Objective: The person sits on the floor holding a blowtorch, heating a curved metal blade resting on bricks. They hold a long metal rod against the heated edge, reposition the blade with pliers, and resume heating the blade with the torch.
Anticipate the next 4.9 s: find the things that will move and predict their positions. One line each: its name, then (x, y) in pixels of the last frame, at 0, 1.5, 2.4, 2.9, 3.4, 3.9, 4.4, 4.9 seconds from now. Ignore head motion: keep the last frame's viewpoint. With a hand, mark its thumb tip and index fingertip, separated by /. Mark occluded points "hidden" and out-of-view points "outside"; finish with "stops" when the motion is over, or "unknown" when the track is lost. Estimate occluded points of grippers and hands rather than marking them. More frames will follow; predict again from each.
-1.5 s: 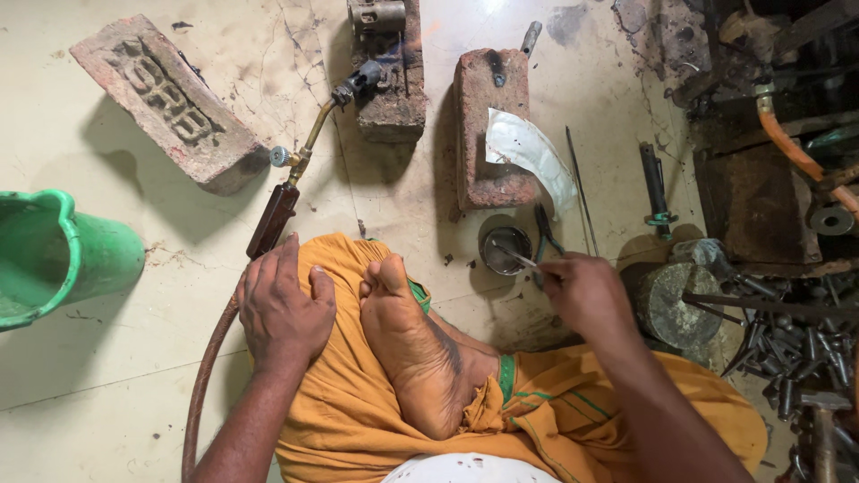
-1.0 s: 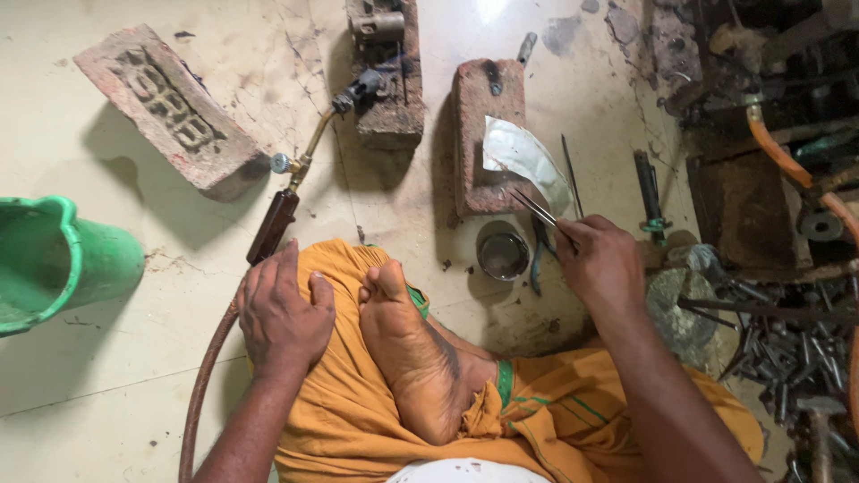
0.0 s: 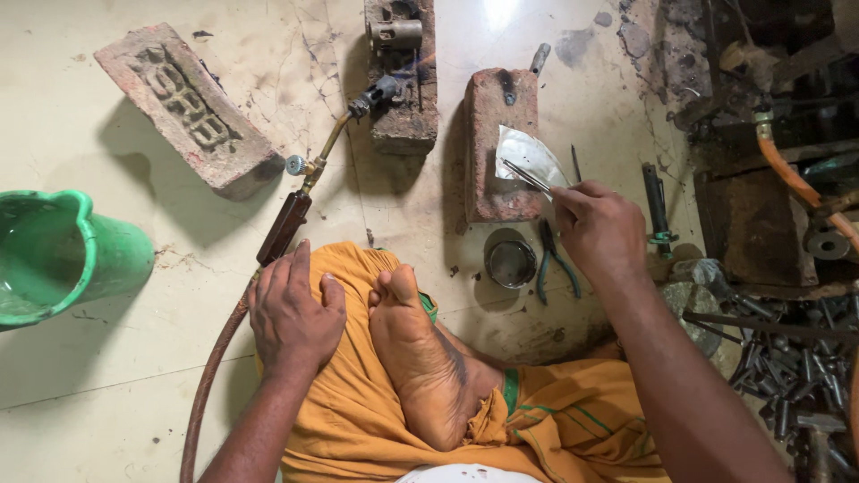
brass gas blowtorch: (318, 164) (448, 247) (445, 250) (440, 249) (430, 273) (434, 278) (444, 275) (442, 276)
metal tweezers: (536, 182) (540, 350) stops
long thin metal rod: (577, 169) (577, 169) (577, 169) (577, 169) (573, 226) (509, 217) (398, 201) (393, 202)
left hand: (327, 278)/(301, 243) (405, 334)/(397, 306) (397, 342)/(394, 312) (400, 326)/(395, 317) (405, 342)/(398, 303) (408, 344)/(403, 310) (404, 355)/(402, 305) (404, 356)/(400, 304)
right hand: (560, 201)/(552, 190) (409, 280)/(429, 283) (420, 287)/(419, 247) (416, 318)/(433, 252) (576, 266)/(602, 225) (565, 316)/(553, 290) (425, 330)/(436, 296) (435, 324)/(434, 296)

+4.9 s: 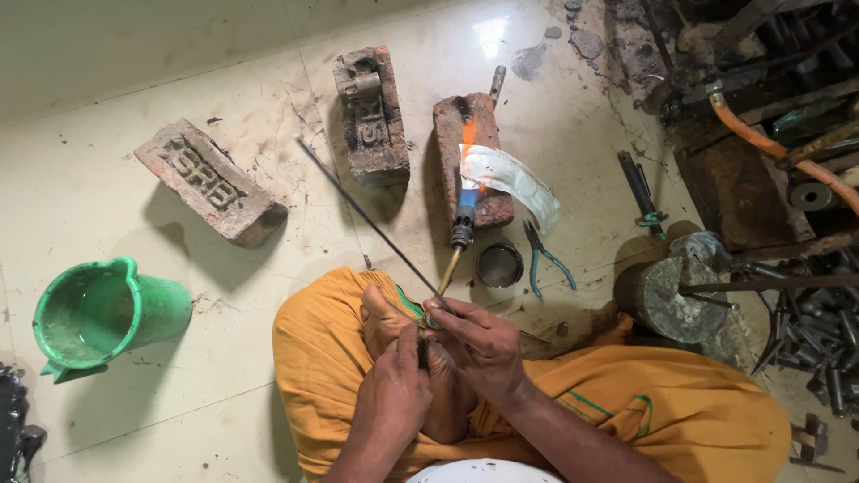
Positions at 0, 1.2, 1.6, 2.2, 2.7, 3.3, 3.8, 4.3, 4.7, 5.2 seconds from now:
brass gas blowtorch: (442, 288) (448, 302) (449, 303) (449, 305) (449, 305) (452, 304) (446, 311) (453, 314) (406, 293) (423, 301)
long thin metal rod: (373, 225) (556, 235) (557, 234) (554, 232) (554, 230) (560, 223) (559, 223) (565, 220) (552, 217) (545, 220)
left hand: (419, 369)/(409, 321) (431, 370)/(419, 324) (432, 371)/(420, 326) (433, 371)/(421, 325) (433, 371)/(421, 325) (434, 372)/(422, 327) (437, 380)/(423, 329) (436, 384)/(426, 330) (399, 369)/(381, 312) (405, 377)/(397, 330)
right hand: (435, 332)/(427, 305) (633, 281)/(621, 263) (630, 279)/(621, 262) (631, 279)/(622, 263) (629, 277)/(620, 261) (641, 275)/(632, 256) (638, 273)/(626, 252) (648, 268)/(639, 248) (631, 262)/(624, 248) (624, 261)/(614, 248)

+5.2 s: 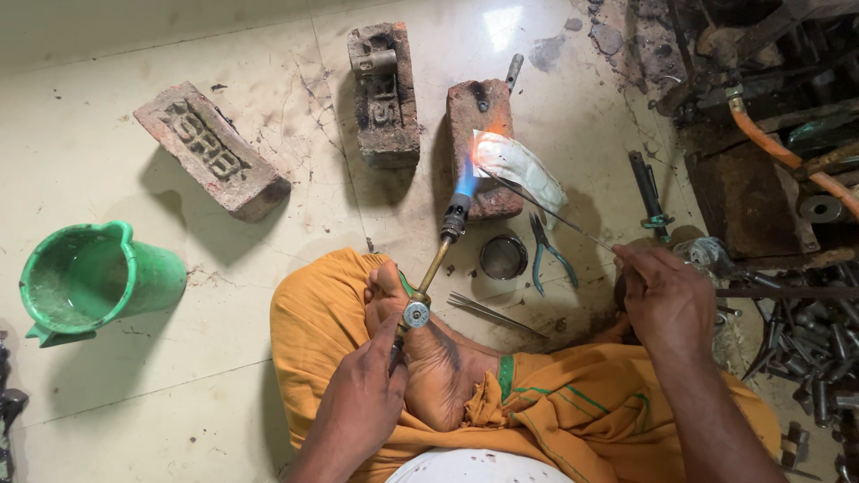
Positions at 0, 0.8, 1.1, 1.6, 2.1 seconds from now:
brass gas blowtorch: (423, 288) (436, 294) (442, 299) (437, 298) (432, 296)
long thin metal rod: (553, 215) (569, 206) (571, 216) (563, 215) (561, 214)
left hand: (401, 363)/(395, 315) (406, 374)/(405, 318) (415, 380)/(413, 319) (410, 379)/(407, 318) (406, 375)/(403, 316)
right hand: (628, 261)/(619, 248) (646, 266)/(644, 250) (649, 270)/(640, 251) (638, 267)/(633, 251) (646, 270)/(634, 249)

